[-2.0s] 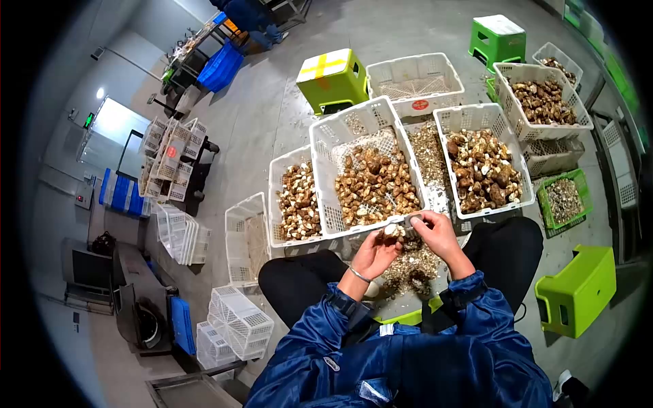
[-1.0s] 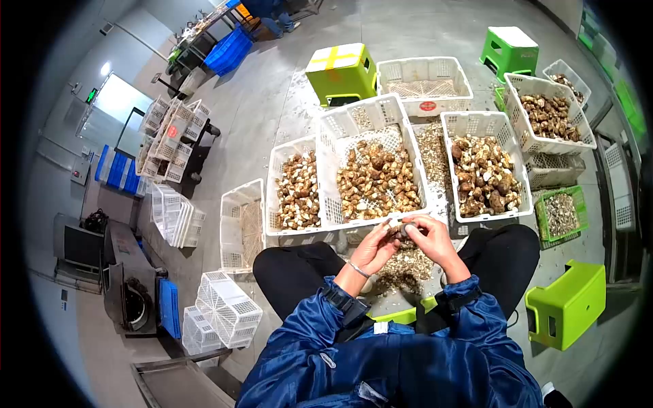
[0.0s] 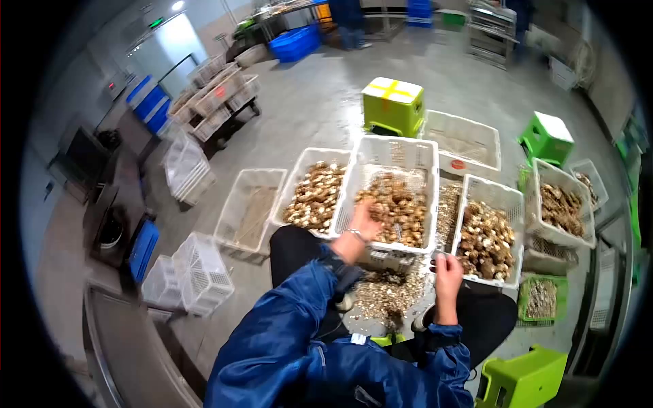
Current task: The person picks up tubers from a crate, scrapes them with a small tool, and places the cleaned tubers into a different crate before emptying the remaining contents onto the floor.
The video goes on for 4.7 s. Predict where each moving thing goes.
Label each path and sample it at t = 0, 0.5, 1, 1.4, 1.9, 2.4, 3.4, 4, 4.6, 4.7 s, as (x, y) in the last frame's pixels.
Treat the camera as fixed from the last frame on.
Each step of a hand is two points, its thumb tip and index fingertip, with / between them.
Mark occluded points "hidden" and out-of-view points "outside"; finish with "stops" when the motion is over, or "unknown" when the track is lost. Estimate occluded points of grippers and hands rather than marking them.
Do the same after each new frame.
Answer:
small metal scraper: (439, 255) (428, 274) (440, 309) hidden hidden hidden (403, 304) hidden hidden hidden
left hand: (369, 198)/(372, 204) (372, 223)/(386, 225) (428, 259)/(434, 263) (443, 268)/(445, 272) (434, 263)/(437, 268) (434, 260)/(435, 266) (392, 229)/(395, 238) (393, 238)/(398, 244) (399, 243)/(399, 250) (397, 243)/(398, 248)
right hand: (437, 254)/(433, 257) (429, 274)/(425, 286) (441, 309)/(433, 315) (438, 328)/(432, 329) (419, 328)/(415, 321) (422, 326)/(418, 319) (406, 304)/(399, 308) unknown

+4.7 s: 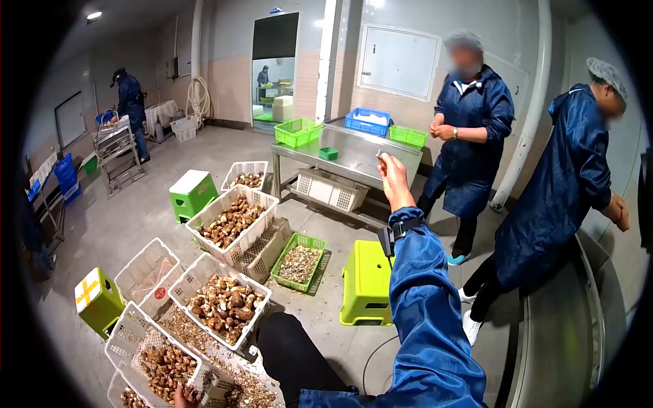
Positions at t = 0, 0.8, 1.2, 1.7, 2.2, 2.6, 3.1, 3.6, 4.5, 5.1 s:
small metal scraper: (380, 154) (285, 215) (204, 339) (183, 367) (189, 379) (201, 368) (195, 383) (197, 378) (196, 384) (192, 381)
left hand: (179, 382)/(188, 383) (183, 382)/(187, 382) (188, 382)/(190, 377) (182, 390)/(186, 386) (187, 400)/(159, 390) (194, 386)/(163, 377) (194, 391)/(172, 379) (189, 389)/(179, 379) (190, 391)/(186, 386) (187, 393)/(170, 387)
right hand: (384, 154)/(381, 158) (294, 214)/(287, 215) (210, 333)/(208, 338) (183, 365)/(192, 372) (189, 376)/(197, 382) (199, 364)/(204, 371) (190, 378)/(189, 381) (197, 383)/(197, 385) (195, 385)/(199, 390) (187, 376)/(190, 380)

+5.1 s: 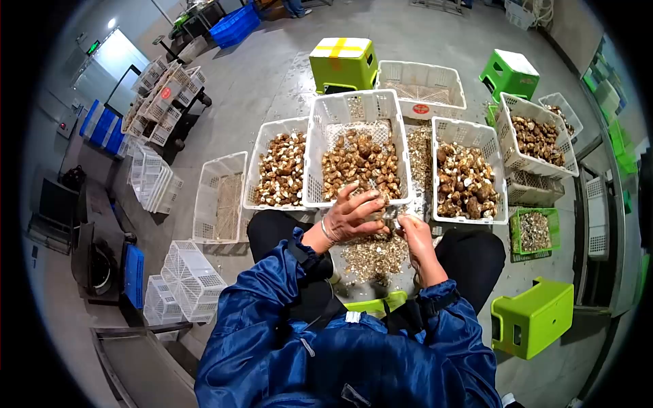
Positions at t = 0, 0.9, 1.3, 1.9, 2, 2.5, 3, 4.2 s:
small metal scraper: (397, 222) (404, 211) (392, 215) (389, 216) (381, 218) (401, 212) (387, 216) (403, 215)
left hand: (382, 233)/(385, 221) (384, 226)/(371, 179) (386, 238)/(377, 198) (352, 211)/(359, 198) (356, 213)/(362, 199) (341, 211)/(365, 203) (339, 209)/(368, 212) (372, 244)/(363, 205)
right hand: (400, 216)/(395, 219) (408, 208)/(408, 210) (395, 216)/(398, 216) (391, 220)/(395, 220) (385, 223)/(388, 221) (403, 219)/(408, 219) (392, 224)/(396, 222) (405, 222)/(407, 219)

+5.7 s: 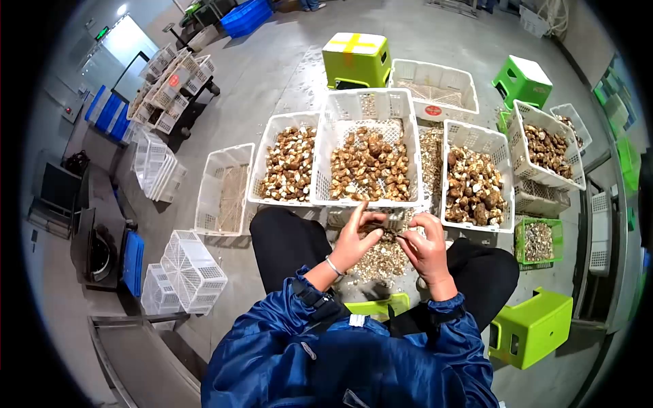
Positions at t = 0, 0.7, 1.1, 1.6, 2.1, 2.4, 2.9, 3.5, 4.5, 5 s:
small metal scraper: (399, 234) (399, 235) (399, 238) (403, 233) (404, 230) (428, 224) (418, 228) (407, 234) (400, 236) (402, 241)
left hand: (379, 231)/(364, 200) (381, 236)/(378, 199) (384, 234)/(378, 203) (390, 231)/(381, 203) (381, 217)/(379, 197) (370, 211)/(378, 200) (377, 219)/(377, 206) (404, 258)/(396, 219) (355, 215)/(394, 222) (371, 222)/(406, 230)
right hand: (402, 240)/(409, 236) (401, 242)/(401, 237) (403, 244)/(402, 242) (407, 241)/(405, 240) (408, 230)/(403, 233) (437, 216)/(431, 218) (426, 222)/(421, 229) (417, 235)/(407, 219) (405, 243)/(406, 240) (405, 245)/(406, 240)

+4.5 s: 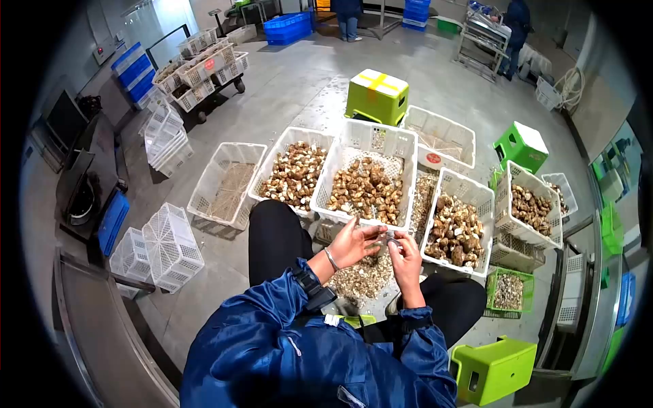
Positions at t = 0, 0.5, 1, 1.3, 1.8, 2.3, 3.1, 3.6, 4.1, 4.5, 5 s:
small metal scraper: (389, 238) (390, 241) (393, 243) (392, 242) (396, 241) (402, 238) (407, 227) (396, 207) (409, 200) (422, 215) (422, 217)
left hand: (355, 214)/(386, 227) (368, 222)/(394, 236) (372, 229)/(386, 230) (368, 224)/(389, 240) (383, 231)/(383, 219) (386, 240)/(392, 233) (368, 253)/(370, 238) (353, 171)/(349, 161) (330, 167)/(325, 170) (305, 179)/(306, 192) (314, 171)/(314, 185)
right hand: (392, 244)/(393, 242) (392, 245)/(393, 242) (393, 246)/(391, 245) (395, 243)/(392, 242) (393, 246)/(396, 252) (409, 238)/(404, 236) (411, 228)/(407, 232) (396, 207)/(394, 210) (410, 201)/(407, 208) (426, 217)/(419, 219) (426, 221)/(420, 221)

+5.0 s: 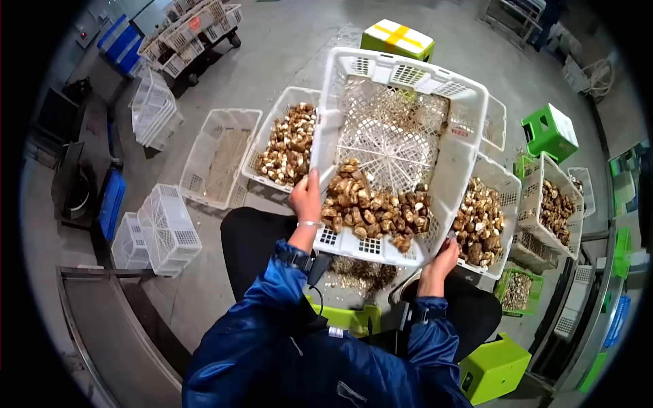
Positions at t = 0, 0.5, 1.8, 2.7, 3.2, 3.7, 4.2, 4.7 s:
small metal scraper: (450, 236) (451, 234) (432, 226) (433, 217) (433, 222) (419, 262) (420, 268) (418, 269)
small brown tuber: hidden hidden hidden hidden (406, 193) (405, 250) (405, 258) (405, 258)
left hand: (314, 172)/(314, 188) (302, 173)/(314, 179) (350, 148)/(342, 148) (390, 189)/(387, 181) (404, 186)/(403, 174) (398, 250)/(399, 239) (398, 263)/(399, 250) (398, 262)/(398, 246)
right hand: (454, 242)/(447, 239) (456, 237)/(447, 235) (437, 227)/(431, 226) (440, 218)/(434, 219) (432, 222)/(429, 221) (420, 266)/(419, 267) (419, 274)/(420, 276) (421, 274)/(420, 269)

